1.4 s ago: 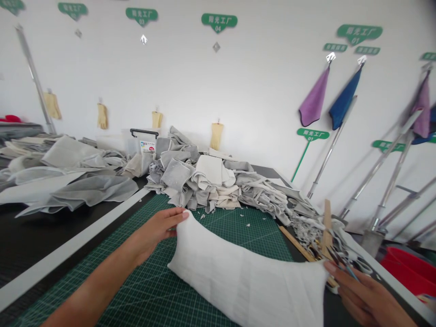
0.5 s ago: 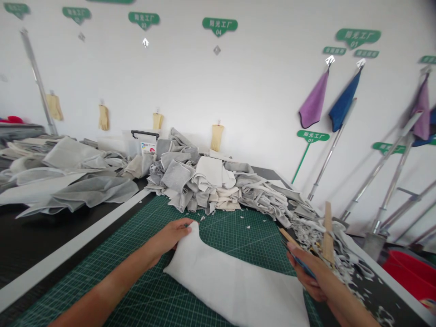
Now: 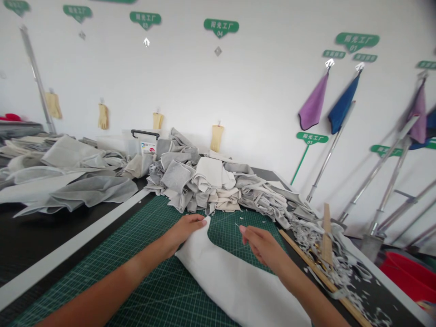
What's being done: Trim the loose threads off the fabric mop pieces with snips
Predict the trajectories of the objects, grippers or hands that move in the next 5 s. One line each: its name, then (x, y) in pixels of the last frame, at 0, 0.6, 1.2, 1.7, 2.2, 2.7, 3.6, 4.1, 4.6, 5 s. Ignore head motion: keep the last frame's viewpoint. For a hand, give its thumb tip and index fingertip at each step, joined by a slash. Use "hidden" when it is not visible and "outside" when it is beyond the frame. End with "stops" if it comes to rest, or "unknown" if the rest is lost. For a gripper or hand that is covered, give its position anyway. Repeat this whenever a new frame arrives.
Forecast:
white fabric mop piece: (235, 286) (228, 291) stops
blue thread snips: (240, 229) (217, 236) (214, 240) stops
left hand: (207, 222)/(209, 226) (210, 230)/(211, 234) (209, 231)/(211, 235) stops
right hand: (242, 225)/(247, 244) (221, 229)/(218, 243) (217, 233)/(217, 247) (215, 235)/(219, 248) stops

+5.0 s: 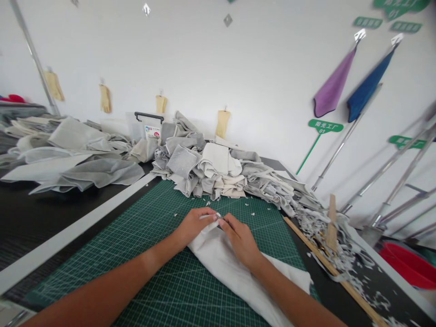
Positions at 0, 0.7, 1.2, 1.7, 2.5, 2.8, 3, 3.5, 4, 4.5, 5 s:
white fabric mop piece: (235, 271) (235, 271) (235, 271) (235, 271) (236, 270) (237, 271) (236, 270) (241, 269) (235, 264) (226, 240) (215, 212)
blue thread snips: (221, 223) (221, 224) (221, 223) (221, 221) (228, 220) (229, 215) (229, 215) (235, 221) (240, 223) (254, 219) (276, 200)
left hand: (217, 217)/(219, 219) (217, 216)/(219, 219) (218, 216)/(219, 219) (219, 218)/(220, 222) (219, 216)/(221, 216) (220, 214)/(222, 217) (219, 213)/(221, 215) (218, 207)/(218, 209) (206, 194)/(208, 196) (179, 177)/(181, 176) (161, 168)/(162, 168)
right hand: (224, 221)/(226, 231) (224, 221)/(227, 231) (224, 219)/(228, 232) (224, 220)/(227, 232) (219, 220)/(221, 225) (224, 222)/(232, 224) (223, 223)/(233, 225) (227, 229)/(232, 231) (230, 232)/(238, 236) (249, 234)/(258, 235) unknown

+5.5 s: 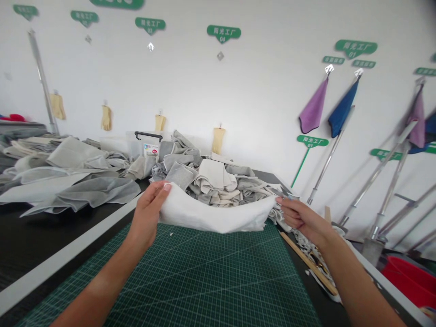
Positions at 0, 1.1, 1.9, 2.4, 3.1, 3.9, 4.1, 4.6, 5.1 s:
white fabric mop piece: (217, 218) (222, 284) (217, 300) (216, 302) (217, 301) (217, 288) (217, 281) (217, 276) (219, 272)
blue thread snips: (286, 196) (245, 224) (235, 242) (233, 237) (234, 230) (244, 222) (247, 220) (252, 219) (255, 218)
left hand: (169, 188)/(172, 187) (182, 214)/(182, 216) (184, 226)/(185, 228) (185, 233)/(184, 234) (187, 239)/(187, 240) (190, 249)/(190, 247) (191, 253)/(192, 250) (195, 259)/(194, 258) (196, 260)/(196, 259)
right hand: (279, 199)/(290, 211) (243, 229)/(261, 236) (229, 249)/(240, 254) (226, 242)/(236, 249) (232, 234)/(246, 245) (237, 225)/(251, 239) (241, 224)/(253, 236) (245, 222)/(256, 235) (247, 219)/(258, 231)

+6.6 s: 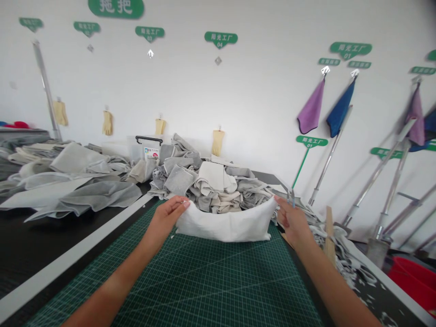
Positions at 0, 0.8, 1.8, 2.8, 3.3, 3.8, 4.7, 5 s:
white fabric mop piece: (226, 226) (230, 216) (278, 285) (74, 240) (74, 224) (74, 207) (87, 206) (87, 206)
blue thread snips: (292, 199) (312, 191) (313, 202) (291, 193) (286, 194) (278, 200) (247, 210) (245, 206)
left hand: (189, 204)/(190, 203) (179, 198)/(179, 198) (250, 313)/(262, 301) (127, 220)/(128, 208) unknown
right hand: (276, 197)/(283, 207) (292, 190)/(298, 197) (288, 206)/(293, 217) (279, 198)/(271, 198) (275, 198)/(268, 200) (269, 202)/(269, 210) (252, 213)/(251, 206) (254, 208)/(252, 206)

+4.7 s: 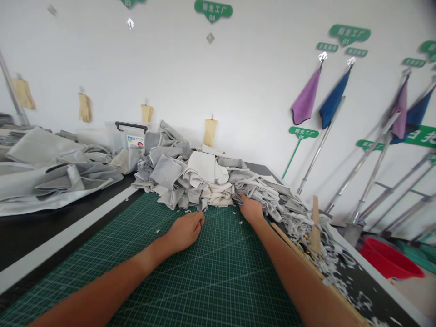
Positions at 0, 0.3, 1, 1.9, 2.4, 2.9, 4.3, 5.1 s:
blue thread snips: (238, 201) (237, 197) (274, 143) (257, 233) (288, 220) (287, 204) hidden hidden
grey fabric mop piece: (251, 189) (249, 185) (252, 173) (228, 244) (247, 276) (235, 268) (120, 194) (134, 201)
left hand: (199, 223)/(203, 225) (199, 223)/(202, 227) (200, 225)/(205, 226) (209, 233)/(207, 219) (238, 253)/(250, 231) (237, 230)/(236, 231) (85, 174)/(89, 180) (111, 176)/(112, 180)
right hand: (243, 204)/(243, 197) (245, 199)/(243, 197) (268, 143)/(267, 144) (245, 224)/(248, 234) (254, 227)/(258, 237) (264, 210)/(271, 222) (235, 205)/(236, 202) (240, 219)/(230, 210)

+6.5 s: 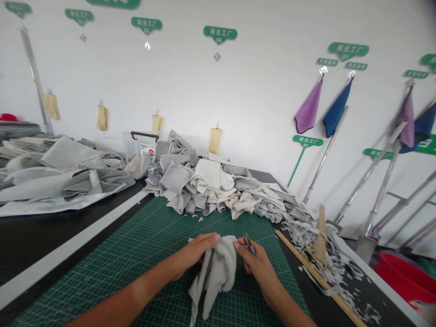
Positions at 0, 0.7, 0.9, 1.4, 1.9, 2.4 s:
blue thread snips: (249, 245) (256, 246) (262, 243) (268, 233) (261, 251) (274, 243)
grey fabric mop piece: (218, 268) (221, 266) (225, 261) (239, 260) (220, 244) (234, 209)
left hand: (219, 236)/(221, 247) (218, 246)/(219, 251) (216, 231)/(221, 233) (214, 220)/(218, 223) (221, 188)/(224, 192) (226, 178)/(231, 171)
right hand: (236, 242)/(236, 246) (244, 239)/(244, 251) (251, 235)/(249, 245) (255, 227)/(252, 235) (247, 246)/(248, 242) (246, 236)/(247, 212)

